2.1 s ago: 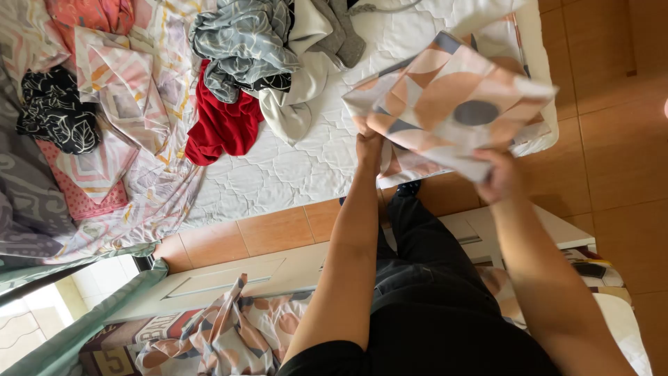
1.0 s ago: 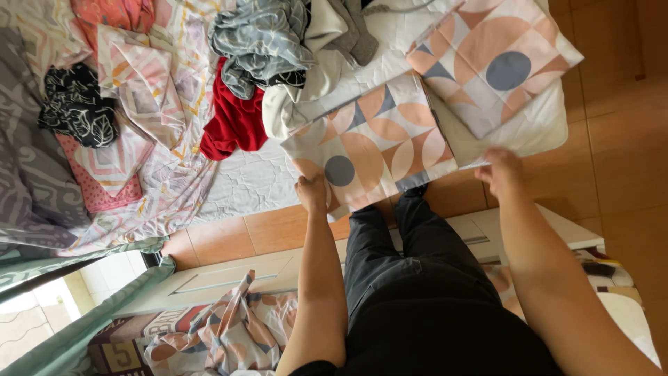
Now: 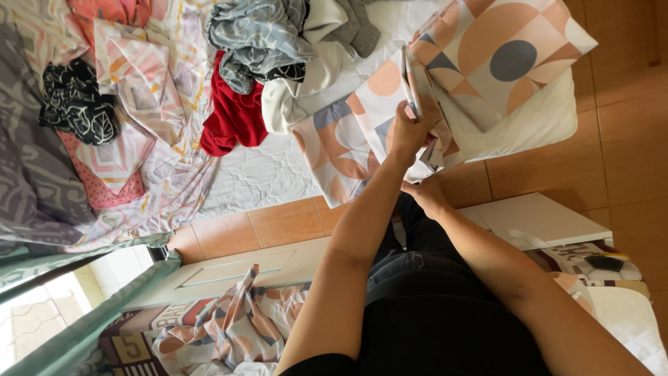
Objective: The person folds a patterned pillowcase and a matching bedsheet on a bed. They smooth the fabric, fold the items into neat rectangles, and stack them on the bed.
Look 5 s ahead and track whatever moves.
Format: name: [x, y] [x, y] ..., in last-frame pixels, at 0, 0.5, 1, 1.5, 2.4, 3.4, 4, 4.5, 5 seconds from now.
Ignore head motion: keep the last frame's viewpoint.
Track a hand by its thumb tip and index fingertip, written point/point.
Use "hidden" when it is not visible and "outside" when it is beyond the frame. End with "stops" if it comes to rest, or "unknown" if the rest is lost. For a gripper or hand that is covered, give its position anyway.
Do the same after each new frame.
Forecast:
peach and grey patterned pillowcase: [501, 54] [501, 54] [501, 54] [501, 54] [501, 54] [524, 21] outside [439, 54] [431, 71]
peach and grey patterned pillowcase: [405, 117] [408, 116] [401, 104] [392, 116] [397, 119] [412, 99] [369, 79] stops
left hand: [432, 121]/[407, 101] [359, 91]/[341, 72] [348, 94]/[348, 79] [342, 112]/[341, 108] [345, 113]/[342, 119] [387, 82]/[369, 55] [435, 41]/[431, 34] [358, 126]/[340, 119] [332, 119]/[332, 120]
right hand: [400, 180]/[400, 173] [394, 177]/[396, 176] [391, 172]/[393, 168] [398, 172]/[397, 171] [422, 167]/[419, 169] [520, 103]/[538, 99] [455, 99]/[456, 88] [391, 157]/[384, 146] [443, 128]/[431, 114]

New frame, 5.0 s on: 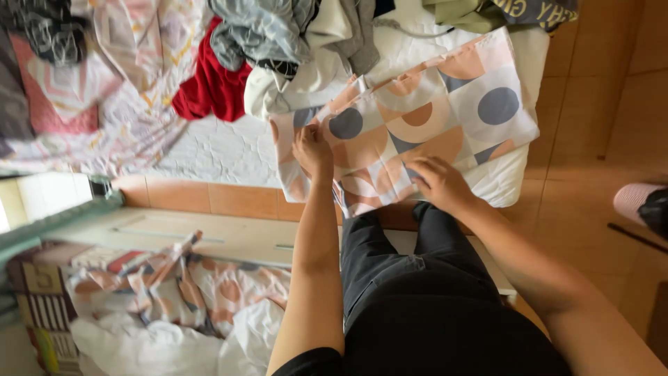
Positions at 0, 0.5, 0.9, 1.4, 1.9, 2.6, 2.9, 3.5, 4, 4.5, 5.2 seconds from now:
peach and grey patterned pillowcase: [423, 125] [441, 146] [462, 168] [471, 174] [454, 150] [457, 135] [458, 134] [466, 134] [471, 140] [429, 154] [428, 129]
left hand: [319, 132]/[319, 132] [422, 230]/[422, 226] [417, 257]/[414, 252] [438, 292]/[440, 295] [395, 254]/[403, 242] [382, 209]/[381, 204] [382, 202]/[385, 197] [396, 198]/[400, 193] [407, 219]/[406, 214] [302, 204]/[301, 204] [232, 205]/[229, 202]
right hand: [415, 183]/[409, 166] [459, 207]/[454, 197] [510, 262]/[495, 203] [514, 224]/[516, 213] [599, 193]/[585, 182] [523, 175]/[516, 146] [464, 198]/[455, 190] [440, 209]/[438, 202] [465, 178]/[457, 170] [562, 124]/[566, 121] outside

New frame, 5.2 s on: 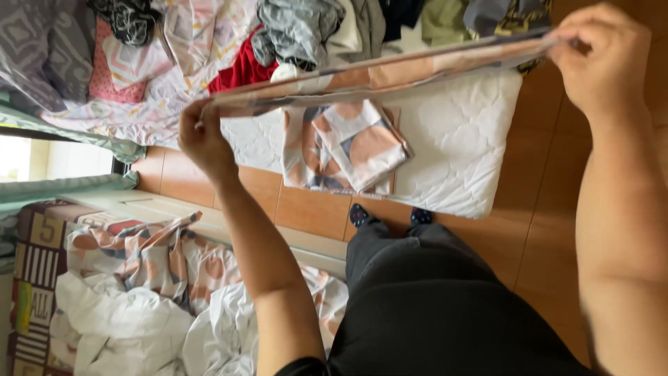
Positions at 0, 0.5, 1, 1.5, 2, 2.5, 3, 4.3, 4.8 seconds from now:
peach and grey patterned pillowcase: [381, 75] [413, 139] [411, 123] [408, 126] [387, 131] [403, 171] [458, 213] [462, 164] [492, 166]
left hand: [212, 107]/[210, 103] [244, 112]/[244, 108] [319, 114]/[296, 101] [319, 178]/[316, 178] [356, 166]/[357, 157] [403, 177]/[402, 174] [456, 183]/[451, 172] [438, 112]/[428, 111] [416, 111]/[415, 108]
right hand: [569, 44]/[563, 40] [595, 76]/[601, 78] [495, 122]/[518, 102] [481, 179]/[490, 178] [409, 160]/[410, 144] [410, 168]/[420, 151] [462, 170]/[470, 160] [521, 235]/[533, 220] [640, 176]/outside

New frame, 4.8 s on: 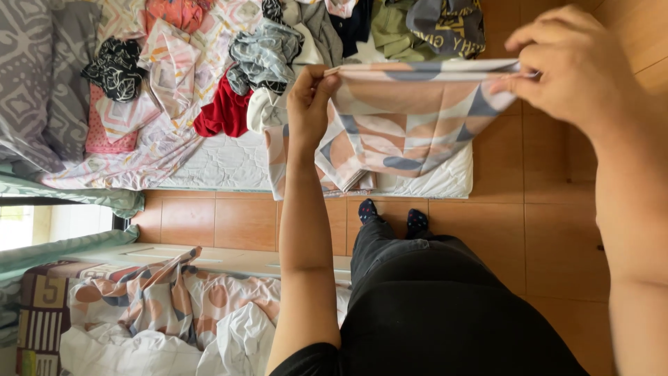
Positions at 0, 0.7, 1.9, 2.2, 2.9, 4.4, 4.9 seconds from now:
peach and grey patterned pillowcase: [407, 115] [361, 69] [356, 171] [355, 164] [339, 150] [343, 145] [344, 144]
left hand: [332, 77]/[332, 76] [282, 47]/[278, 38] [336, 210]/[333, 210] [317, 181]/[316, 189] [330, 167]/[345, 175] [325, 173]/[326, 173] [312, 162]/[314, 165]
right hand: [498, 85]/[529, 75] [433, 36]/[437, 16] [426, 186]/[419, 185] [424, 190]/[412, 184] [373, 138]/[371, 134] [369, 132]/[370, 129] [370, 127]/[378, 128]

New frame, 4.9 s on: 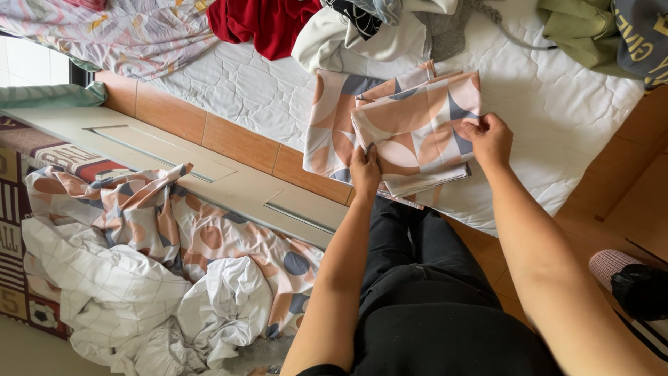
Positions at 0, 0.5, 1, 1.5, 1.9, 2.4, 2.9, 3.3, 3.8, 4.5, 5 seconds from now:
peach and grey patterned pillowcase: [417, 127] [415, 147] [411, 159] [414, 130] [414, 111] [403, 105] [404, 105] [405, 108] [395, 113] [400, 199] [420, 222]
peach and grey patterned pillowcase: [397, 84] [397, 84] [397, 84] [372, 72] hidden hidden hidden hidden hidden hidden hidden
left hand: [373, 146]/[372, 146] [358, 173]/[353, 179] [353, 149]/[349, 136] [370, 108]/[371, 89] [371, 74]/[374, 58] [357, 79]/[355, 70] [358, 73]/[361, 57] [364, 80]/[359, 52] [343, 90]/[348, 86] [358, 208]/[351, 201] [378, 221]/[367, 216]
right hand: [464, 123]/[474, 127] [457, 151]/[457, 147] [435, 208]/[436, 211] [415, 180]/[421, 175] [394, 150]/[405, 147] [398, 153]/[403, 150] [397, 153]/[399, 152] [387, 153]/[390, 160] [407, 157]/[415, 151] [431, 197]/[430, 184] [446, 203]/[449, 191]

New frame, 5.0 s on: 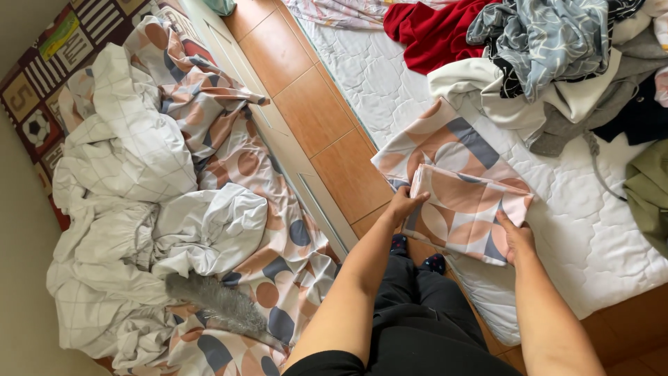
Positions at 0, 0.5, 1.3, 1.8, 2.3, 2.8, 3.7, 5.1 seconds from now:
peach and grey patterned pillowcase: [468, 214] [507, 244] [617, 298] [641, 305] [661, 313] stops
folded peach and grey patterned bedsheet: [444, 148] [444, 148] [444, 148] [444, 148] [610, 226] [651, 222] [600, 183] [510, 222]
left hand: [429, 194]/[416, 191] [464, 230]/[463, 230] [550, 274]/[521, 269] [547, 276]/[546, 275] [521, 270]/[499, 271] [545, 260]/[539, 256] [530, 251]/[515, 245] [463, 278]/[444, 276]
right hand: [499, 213]/[503, 211] [558, 221]/[558, 232] [662, 299]/outside outside outside [607, 258]/[594, 260] [614, 206]/[623, 207] [558, 251]/[548, 248]

